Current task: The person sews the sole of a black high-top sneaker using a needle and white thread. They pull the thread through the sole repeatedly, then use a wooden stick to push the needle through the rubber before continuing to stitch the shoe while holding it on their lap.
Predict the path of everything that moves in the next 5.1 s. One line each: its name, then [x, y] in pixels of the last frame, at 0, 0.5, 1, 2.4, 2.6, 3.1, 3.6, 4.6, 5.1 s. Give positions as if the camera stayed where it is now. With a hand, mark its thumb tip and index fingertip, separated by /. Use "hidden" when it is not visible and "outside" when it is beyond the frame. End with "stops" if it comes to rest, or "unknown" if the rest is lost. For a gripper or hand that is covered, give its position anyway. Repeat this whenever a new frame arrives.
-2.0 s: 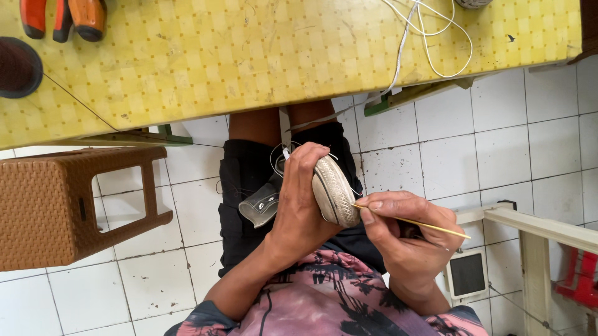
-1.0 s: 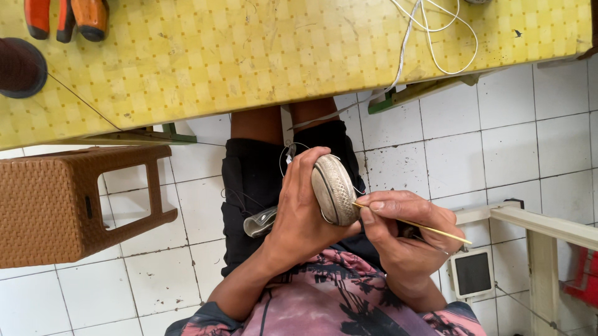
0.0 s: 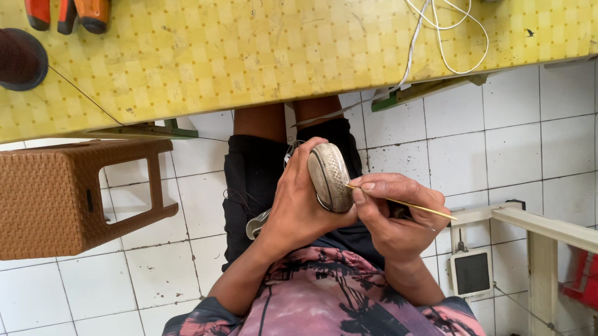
black high-top sneaker: [327, 182] [317, 170] [305, 164] [291, 179] [290, 179] [289, 180] [290, 179] [272, 200] [276, 180]
thin wooden stick: [402, 203] [384, 183] [364, 161] [342, 164] [341, 166] [338, 167] [340, 174] outside outside
wooden-handled stitching awl: [398, 211] [384, 193] [366, 173] [346, 173] [345, 175] [342, 176] [345, 182] hidden hidden
left hand: [359, 207]/[326, 143] [348, 194]/[316, 137] [338, 188]/[301, 121] [289, 135]/[283, 120] [289, 136]/[285, 120] [285, 135]/[281, 121] [286, 134]/[283, 122] [321, 239]/[347, 199] [302, 254]/[302, 230]
right hand: [357, 188]/[367, 192] [343, 172]/[350, 175] [322, 155]/[332, 158] [308, 159]/[315, 162] [307, 161]/[315, 164] [305, 162]/[312, 165] [309, 167]/[314, 170] outside/[252, 1] [217, 43]/[231, 27]

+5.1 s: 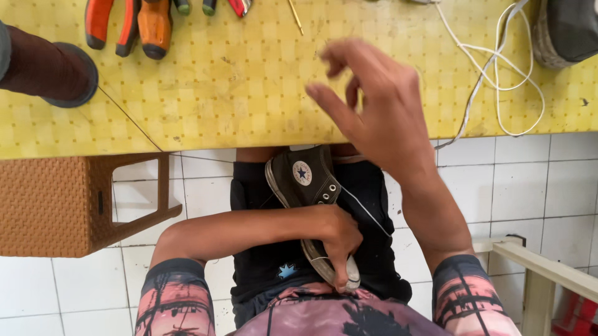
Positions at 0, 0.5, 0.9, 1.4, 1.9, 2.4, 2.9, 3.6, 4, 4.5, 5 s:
black high-top sneaker: [315, 205] [321, 199] [339, 198] [348, 198] [346, 203] [359, 199] [340, 202] [330, 192] stops
white thread: [364, 210] [364, 210] [354, 235] [364, 241] [445, 260] [368, 220] stops
left hand: [341, 294]/[333, 258] [346, 265]/[347, 252] [343, 268]/[321, 224] [335, 219]/[324, 219] [327, 214]/[319, 187] [334, 209]/[337, 197] [340, 273]/[319, 232] [321, 255]/[308, 230] [315, 248]/[308, 231] [316, 247]/[309, 231] [319, 245]/[315, 229]
right hand: [308, 84]/[324, 67] [348, 251]/[345, 213] [345, 243]/[351, 214] [367, 243]/[364, 250] [577, 295]/[554, 304] [356, 287]/[371, 224] [316, 285]/[341, 241] [353, 243]/[347, 220] [334, 238]/[325, 226] [332, 235]/[325, 227] [336, 232]/[325, 229]

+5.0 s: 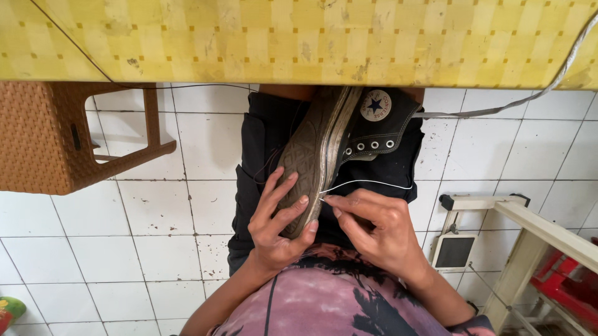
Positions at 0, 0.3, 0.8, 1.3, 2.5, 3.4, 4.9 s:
black high-top sneaker: [330, 155] [328, 155] [326, 154] [325, 154] [353, 158] stops
wooden-handled stitching awl: [361, 220] [360, 214] [358, 206] [356, 204] [369, 208] hidden [384, 231]
left hand: [315, 217]/[311, 199] [321, 218]/[318, 202] [331, 213]/[320, 201] [333, 217]/[320, 198] [338, 228]/[335, 232] [346, 218]/[349, 221] [346, 227]/[331, 235]
right hand: [336, 205]/[324, 201] [342, 203]/[330, 204] [334, 200]/[315, 192] [332, 203]/[321, 195] [375, 208]/[379, 212] [377, 208]/[369, 208] [392, 205]/[388, 206]

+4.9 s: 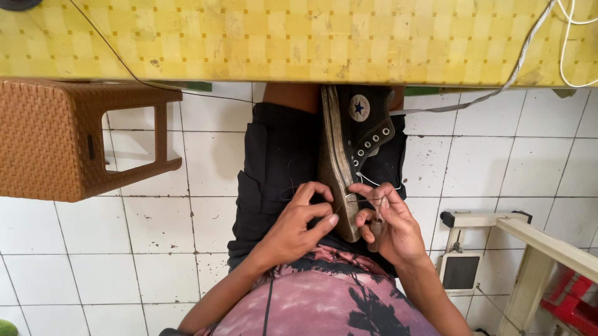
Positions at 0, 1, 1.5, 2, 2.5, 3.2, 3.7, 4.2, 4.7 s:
wooden-handled stitching awl: [376, 227] [402, 218] [380, 214] hidden hidden hidden hidden hidden hidden
white thread: [371, 183] [371, 183] [362, 182] [363, 180] [423, 209] [379, 189] [377, 188] [375, 187] [378, 182]
dark brown thread: [201, 94] [199, 93] [200, 92] [205, 95] [206, 95] [218, 93] [217, 96] [219, 95] [223, 94]
left hand: [337, 218]/[324, 228] [346, 209]/[334, 202] [347, 209]/[335, 205] [349, 211]/[335, 207] [348, 211]/[332, 195] [341, 198]/[335, 195] [297, 180]/[288, 184] [309, 200]/[309, 220] [341, 200]/[343, 197]
right hand: [382, 201]/[379, 203] [376, 226]/[367, 188] [355, 194]/[349, 196] [360, 191]/[359, 199] [483, 232]/[487, 241] [340, 234]/[343, 207] [347, 206]/[362, 201] [343, 207]/[361, 220] [343, 208]/[366, 226]

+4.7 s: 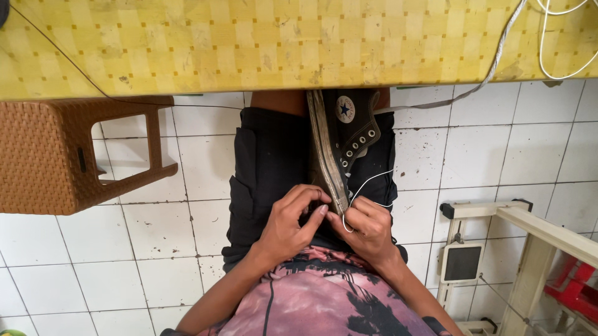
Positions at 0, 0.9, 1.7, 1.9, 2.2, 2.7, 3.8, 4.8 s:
black high-top sneaker: [335, 157] [335, 156] [328, 161] [324, 160] [324, 161] [318, 161] [315, 159] [314, 158]
wooden-handled stitching awl: hidden hidden hidden [345, 211] [347, 215] [352, 222] [344, 217] [340, 206]
white thread: [362, 187] [360, 184] [355, 191] [353, 186] [363, 170] stops
left hand: [327, 205]/[329, 203] [322, 212]/[331, 211] [340, 250]/[309, 206] [334, 239]/[300, 210] [329, 233]/[306, 221] [316, 230]/[303, 218] [312, 223]/[307, 217] [315, 224]/[313, 217]
right hand: [331, 213]/[355, 230] [330, 215]/[357, 232] [334, 218]/[344, 227] [345, 205]/[336, 194] [429, 179]/[424, 154] [329, 214]/[321, 206] [328, 212]/[310, 186] [321, 206]/[312, 198]

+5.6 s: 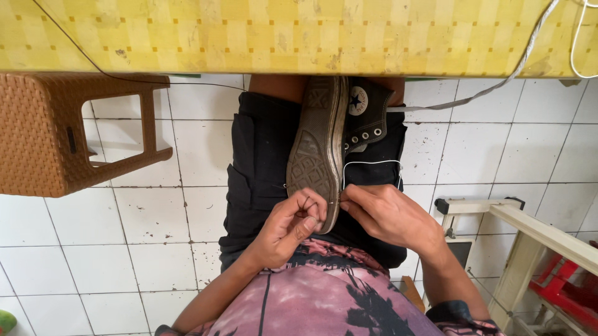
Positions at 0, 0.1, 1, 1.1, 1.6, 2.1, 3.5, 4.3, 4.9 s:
black high-top sneaker: [326, 147] [326, 147] [329, 147] [329, 148] [330, 146] [331, 146] [337, 148] stops
wooden-handled stitching awl: [340, 203] [340, 202] [363, 203] [366, 203] [377, 204] [365, 229] hidden hidden [358, 202]
white thread: [372, 162] [372, 162] [372, 162] [372, 162] [372, 162] [372, 162] [381, 166] [373, 220] hidden
left hand: [316, 217]/[316, 223] [323, 205]/[319, 212] [333, 209]/[325, 213] [344, 212]/[323, 200] [343, 209]/[324, 202] [348, 214]/[316, 216] [338, 209]/[305, 222] [332, 205]/[310, 213] [332, 203]/[308, 213]
right hand: [344, 203]/[351, 210] [345, 201]/[346, 208] [349, 200]/[339, 202] [351, 200]/[341, 202] [389, 204]/[380, 207] [370, 206]/[367, 211] [357, 191]/[349, 193] [385, 242]/[386, 253] [351, 212]/[347, 191]

